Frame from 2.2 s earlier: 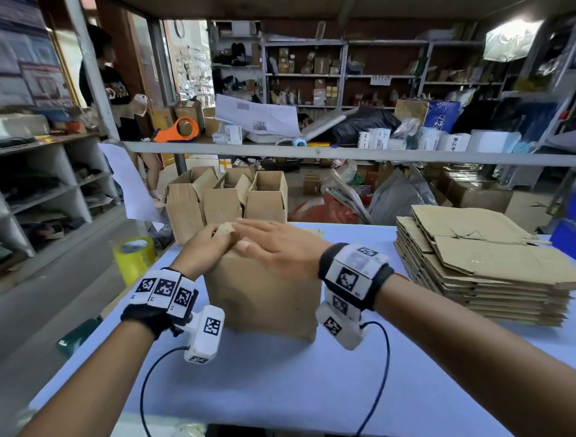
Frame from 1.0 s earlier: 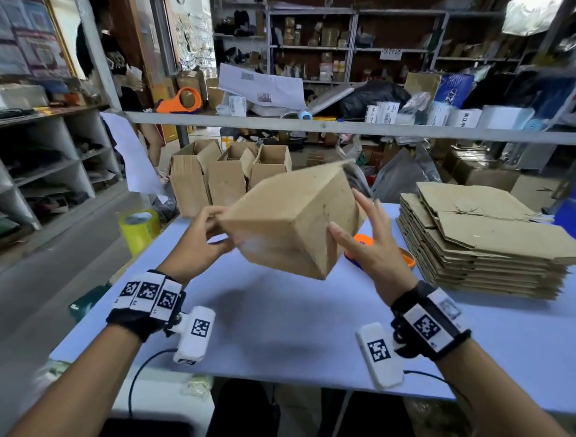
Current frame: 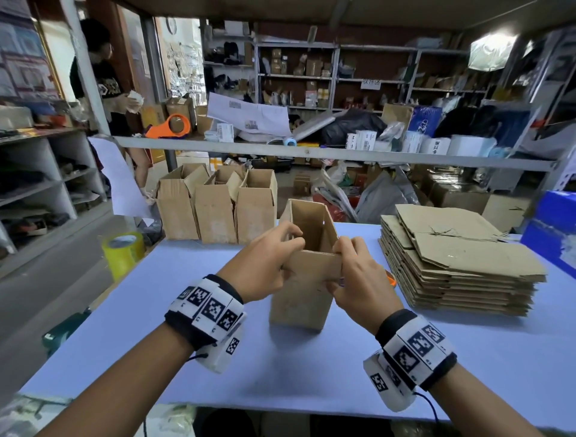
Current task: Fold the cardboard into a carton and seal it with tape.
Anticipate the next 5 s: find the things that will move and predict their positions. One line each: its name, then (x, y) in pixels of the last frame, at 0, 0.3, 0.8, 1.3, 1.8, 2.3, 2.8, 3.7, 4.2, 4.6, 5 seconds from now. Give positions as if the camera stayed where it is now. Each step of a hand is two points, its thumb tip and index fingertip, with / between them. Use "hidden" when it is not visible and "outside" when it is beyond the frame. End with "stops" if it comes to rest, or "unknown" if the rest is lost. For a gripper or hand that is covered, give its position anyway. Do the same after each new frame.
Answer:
brown cardboard carton: (304, 266) (314, 193) (298, 206) (295, 200) stops
brown cardboard carton: (464, 239) (464, 239) (464, 239) (464, 239) (464, 239) (465, 237) (457, 196) (288, 267) (307, 268) stops
left hand: (290, 273)/(297, 257) (290, 213)/(302, 206) (275, 206)/(285, 196) (279, 206)/(290, 179) (402, 239)/(404, 227) (431, 246)/(429, 234) (403, 204)/(410, 192) (235, 225)/(230, 216) (262, 215)/(244, 216) (284, 239)/(268, 224) (269, 232)/(295, 233)
right hand: (327, 284)/(335, 261) (339, 226)/(338, 208) (306, 216)/(313, 194) (300, 212)/(314, 177) (443, 228)/(467, 219) (511, 260)/(534, 256) (500, 233)/(516, 228) (315, 248)/(336, 206) (354, 221)/(336, 220) (342, 230)/(333, 202) (353, 199)/(336, 214)

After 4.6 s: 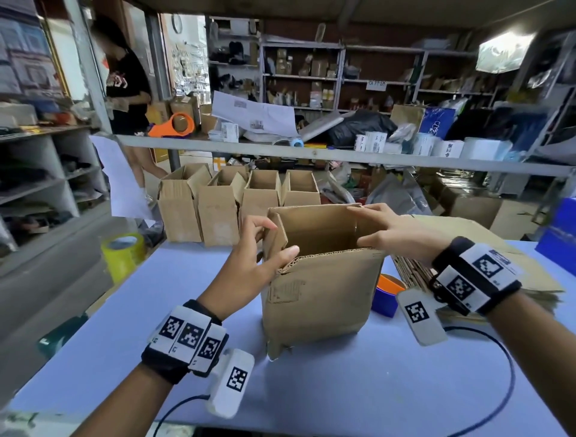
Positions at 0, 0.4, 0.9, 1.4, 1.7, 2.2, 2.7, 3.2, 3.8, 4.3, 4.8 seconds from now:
brown cardboard carton: (321, 278) (322, 279) (324, 289) (315, 289) (300, 292) (290, 311) stops
orange and blue tape dispenser: (387, 295) (387, 295) (387, 295) (387, 295) (387, 295) (387, 295) (367, 279) (294, 245) (293, 256) (289, 246) (325, 233)
left hand: (292, 248)/(275, 231) (278, 242)/(305, 242) (295, 249)/(299, 250) (276, 256)/(286, 243) (257, 260)/(270, 247) (249, 285)/(259, 268) (251, 283)/(261, 267) (255, 279)/(263, 263) (259, 234)/(271, 252) (245, 233)/(245, 241) (230, 230)/(225, 250)
right hand: (355, 238)/(345, 207) (368, 206)/(348, 221) (362, 252)/(362, 242) (352, 257)/(348, 235) (334, 259)/(333, 239) (348, 255)/(348, 250) (372, 282)/(376, 274) (292, 208)/(296, 233) (291, 215)/(294, 239) (285, 207)/(298, 228) (319, 194)/(335, 220)

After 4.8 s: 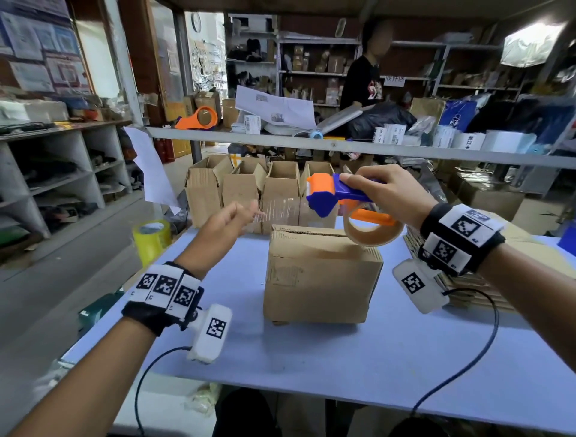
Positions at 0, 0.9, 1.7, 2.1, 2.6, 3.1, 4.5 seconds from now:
orange and blue tape dispenser: (351, 205) (331, 221) (324, 228) (325, 228) (328, 226) (328, 225) (361, 234)
left hand: (260, 207)/(255, 226) (244, 239)/(252, 258) (238, 249)/(241, 269) (255, 261)/(254, 278) (257, 275)/(252, 285) (274, 237)/(282, 235) (274, 236)/(277, 236)
right hand: (343, 176)/(357, 201) (330, 195)/(332, 215) (323, 200)/(324, 216) (324, 200)/(325, 216) (324, 198)/(325, 215) (320, 196)/(325, 214) (342, 213)/(354, 223)

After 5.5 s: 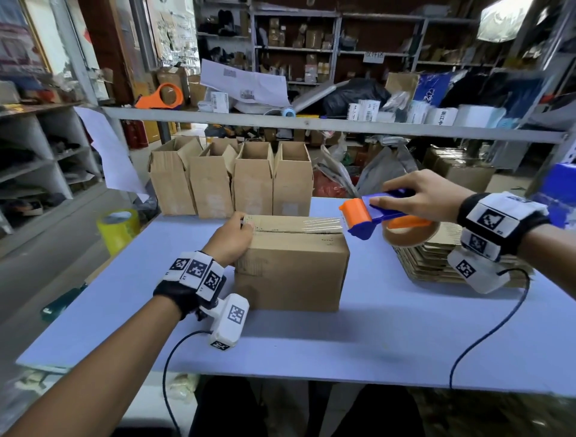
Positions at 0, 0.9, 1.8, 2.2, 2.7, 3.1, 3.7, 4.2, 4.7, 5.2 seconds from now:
brown cardboard carton: (291, 263) (291, 262) (289, 262) (287, 265) (291, 263) (295, 225) (279, 261) (283, 259) (283, 258) (317, 244)
orange and blue tape dispenser: (387, 218) (383, 247) (371, 264) (391, 262) stops
left hand: (249, 219)/(251, 221) (246, 220)/(252, 219) (244, 220)/(249, 220) (271, 223)/(253, 223) (250, 222)/(255, 226) (244, 198)/(249, 209) (255, 260)/(275, 204) (265, 268)/(294, 229) (268, 277)/(255, 237) (302, 267)/(292, 255)
right hand: (371, 199)/(383, 208) (355, 236)/(381, 235) (378, 265)/(375, 253) (279, 233)/(272, 217) (332, 228)/(320, 226) (349, 200)/(332, 198) (292, 285)/(282, 225) (318, 237)/(301, 217) (324, 261)/(334, 248) (337, 263)/(333, 228)

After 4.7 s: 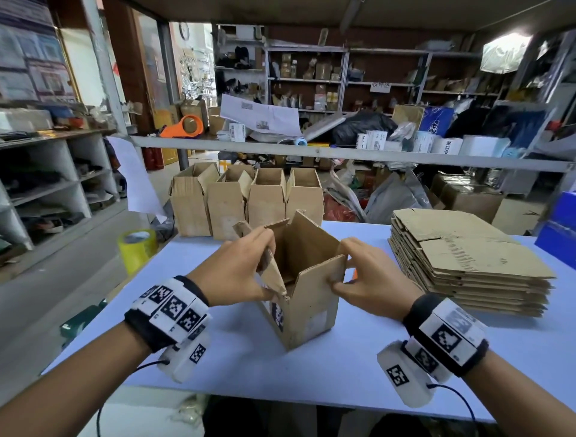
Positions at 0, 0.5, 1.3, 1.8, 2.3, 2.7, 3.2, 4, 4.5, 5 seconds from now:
brown cardboard carton: (300, 281) (330, 270) (359, 193) (345, 206) (349, 201) stops
brown cardboard carton: (468, 241) (468, 241) (468, 241) (468, 241) (468, 241) (471, 238) (498, 226) (513, 139) (327, 212) (313, 232)
left hand: (283, 299)/(271, 260) (315, 290)/(306, 278) (336, 193)/(341, 192) (333, 204)/(337, 188) (406, 211)/(403, 206) (433, 263)/(432, 264) (448, 232)/(449, 213) (394, 190)/(375, 141) (306, 206)/(334, 195) (255, 232)/(266, 234)
right hand: (336, 285)/(345, 272) (349, 287)/(345, 253) (375, 198)/(376, 188) (345, 212)/(359, 187) (426, 201)/(437, 191) (505, 256)/(532, 260) (533, 236)/(556, 236) (493, 150)/(510, 122) (338, 202)/(331, 191) (339, 196)/(343, 216)

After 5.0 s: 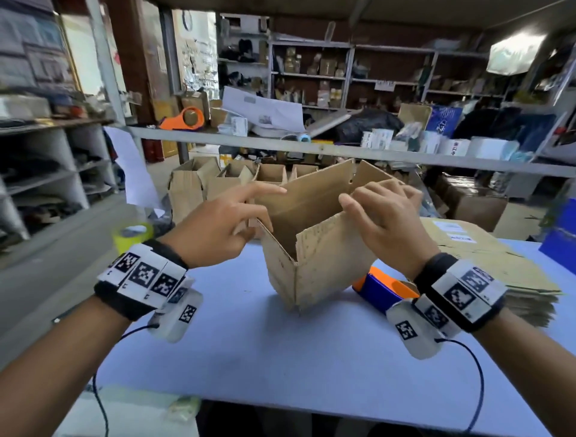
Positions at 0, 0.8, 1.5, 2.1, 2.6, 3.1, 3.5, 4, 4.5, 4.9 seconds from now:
brown cardboard carton: (320, 236) (308, 272) (310, 275) (305, 276) stops
orange and blue tape dispenser: (385, 292) (385, 292) (385, 292) (385, 292) (385, 292) (385, 292) (385, 292) (390, 281) (336, 188) (303, 205)
left hand: (255, 231)/(267, 234) (250, 213)/(276, 194) (281, 237)/(279, 227) (271, 241)/(248, 216) (263, 235)/(278, 224) (264, 236)/(275, 223) (264, 236)/(275, 225) (267, 238)/(278, 227) (268, 238)/(280, 227) (246, 188)/(288, 222)
right hand: (346, 196)/(349, 218) (334, 222)/(344, 212) (346, 228)/(335, 205) (339, 240)/(354, 203) (337, 237)/(340, 223) (341, 238)/(340, 224) (381, 237)/(372, 228) (387, 273)/(382, 262) (329, 150)/(330, 178) (290, 168)/(299, 195)

